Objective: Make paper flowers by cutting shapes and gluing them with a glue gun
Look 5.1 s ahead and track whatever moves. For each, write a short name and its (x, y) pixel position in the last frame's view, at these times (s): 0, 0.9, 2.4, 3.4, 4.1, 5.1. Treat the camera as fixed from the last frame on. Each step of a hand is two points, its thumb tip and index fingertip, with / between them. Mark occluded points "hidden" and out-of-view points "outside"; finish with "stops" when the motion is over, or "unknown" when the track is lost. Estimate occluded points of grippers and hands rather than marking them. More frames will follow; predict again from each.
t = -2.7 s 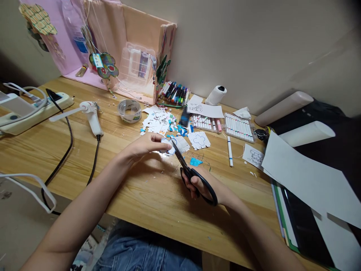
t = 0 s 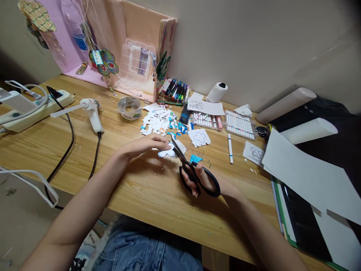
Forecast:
black scissors: (190, 167) (189, 172) (180, 151) stops
white hot glue gun: (92, 111) (92, 111) (92, 111) (77, 115) (198, 137) (213, 155)
small white paper flower cutout: (168, 151) (163, 152) (163, 162) hidden (157, 165) (165, 163)
left hand: (172, 148)/(162, 153) (168, 150)/(162, 156) (166, 162)/(161, 162) (92, 136)/(97, 131) (158, 169)/(156, 166) (169, 162)/(167, 162)
right hand: (199, 166)/(188, 181) (196, 175)/(190, 185) (182, 155)/(187, 152) (87, 127)/(94, 124) (192, 146)/(190, 147) (205, 170)/(203, 174)

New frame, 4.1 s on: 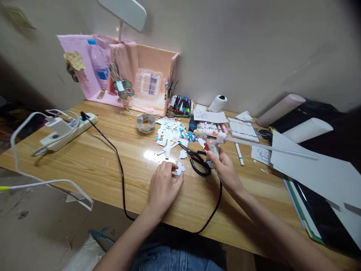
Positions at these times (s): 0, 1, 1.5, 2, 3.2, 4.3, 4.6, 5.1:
white hot glue gun: (214, 142) (229, 156) (228, 156) (222, 155) stops
left hand: (180, 173)/(178, 171) (187, 167)/(185, 167) (182, 170)/(177, 161) (183, 169)/(183, 162) (187, 170)/(188, 167) stops
right hand: (209, 150)/(206, 151) (223, 171)/(221, 175) (221, 170)/(218, 173) (216, 168)/(211, 173) (218, 167)/(213, 173) stops

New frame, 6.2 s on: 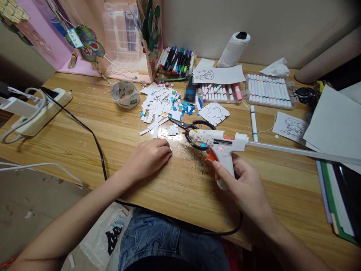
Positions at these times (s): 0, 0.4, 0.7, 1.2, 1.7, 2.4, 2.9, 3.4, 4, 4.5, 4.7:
white hot glue gun: (221, 145) (215, 154) (213, 154) (207, 155) (204, 154) (203, 154) (204, 154) (211, 151) (216, 149) stops
right hand: (213, 161)/(214, 166) (212, 171)/(218, 180) (211, 170)/(217, 182) (207, 171)/(212, 181) (203, 168)/(209, 179) (203, 168)/(211, 181) (202, 168)/(211, 181) (208, 166)/(217, 180) (213, 163)/(219, 178) stops

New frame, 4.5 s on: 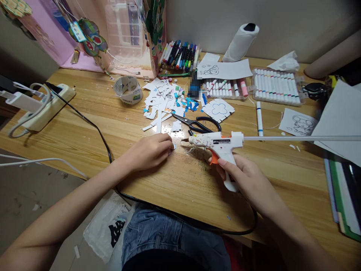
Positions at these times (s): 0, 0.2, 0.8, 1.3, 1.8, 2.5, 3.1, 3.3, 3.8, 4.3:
white hot glue gun: (220, 145) (221, 144) (223, 143) (223, 143) (221, 143) (221, 144) (219, 144) (219, 144) (211, 147) (207, 147)
right hand: (217, 158)/(223, 173) (217, 158)/(223, 172) (219, 156)/(225, 172) (219, 156)/(225, 172) (218, 157)/(224, 172) (217, 157)/(223, 172) (215, 157)/(221, 171) (215, 157)/(220, 171) (209, 160)/(215, 173) (206, 161)/(213, 173)

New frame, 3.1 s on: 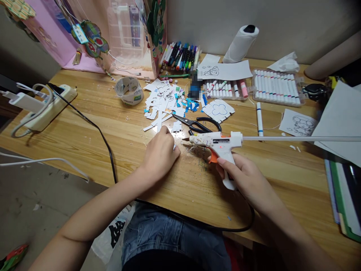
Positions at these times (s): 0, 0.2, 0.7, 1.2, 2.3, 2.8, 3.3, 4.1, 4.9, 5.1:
white hot glue gun: (219, 145) (219, 144) (211, 147) (207, 147) (207, 147) (211, 146) (216, 144) (219, 143) (221, 141) (227, 138)
left hand: (173, 146)/(173, 148) (173, 146)/(174, 147) (171, 146)/(173, 149) (172, 145)/(174, 150) (172, 145)/(175, 149) (172, 151)/(177, 149) (170, 155)/(175, 150) (170, 153)/(174, 152) (167, 151)/(166, 144) (166, 148)/(165, 142)
right hand: (215, 157)/(221, 171) (215, 157)/(220, 171) (209, 160)/(215, 173) (206, 161)/(213, 173) (206, 160)/(213, 173) (209, 159)/(215, 173) (213, 157)/(218, 170) (216, 156)/(221, 171) (217, 153)/(222, 169) (221, 151)/(224, 166)

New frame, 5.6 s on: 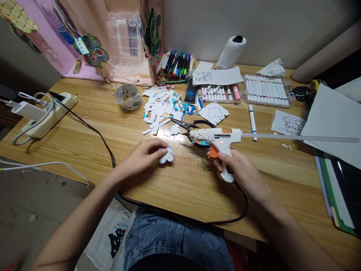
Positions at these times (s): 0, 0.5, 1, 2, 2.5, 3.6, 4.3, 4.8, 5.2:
white hot glue gun: (221, 139) (216, 143) (211, 151) (203, 153) (202, 153) (203, 153) (203, 155) (208, 153) (209, 152)
left hand: (168, 150)/(171, 154) (170, 151)/(170, 149) (173, 154)/(171, 158) (171, 152)/(171, 156) (171, 152)/(170, 156) (171, 152)/(170, 156) (172, 154)/(172, 155) (169, 157)/(174, 156) (166, 160)/(173, 156)
right hand: (215, 151)/(219, 166) (213, 156)/(219, 171) (210, 164)/(217, 176) (202, 167)/(209, 178) (202, 166)/(210, 178) (203, 166)/(209, 178) (203, 168)/(208, 180) (207, 167)/(214, 180) (207, 165)/(216, 180)

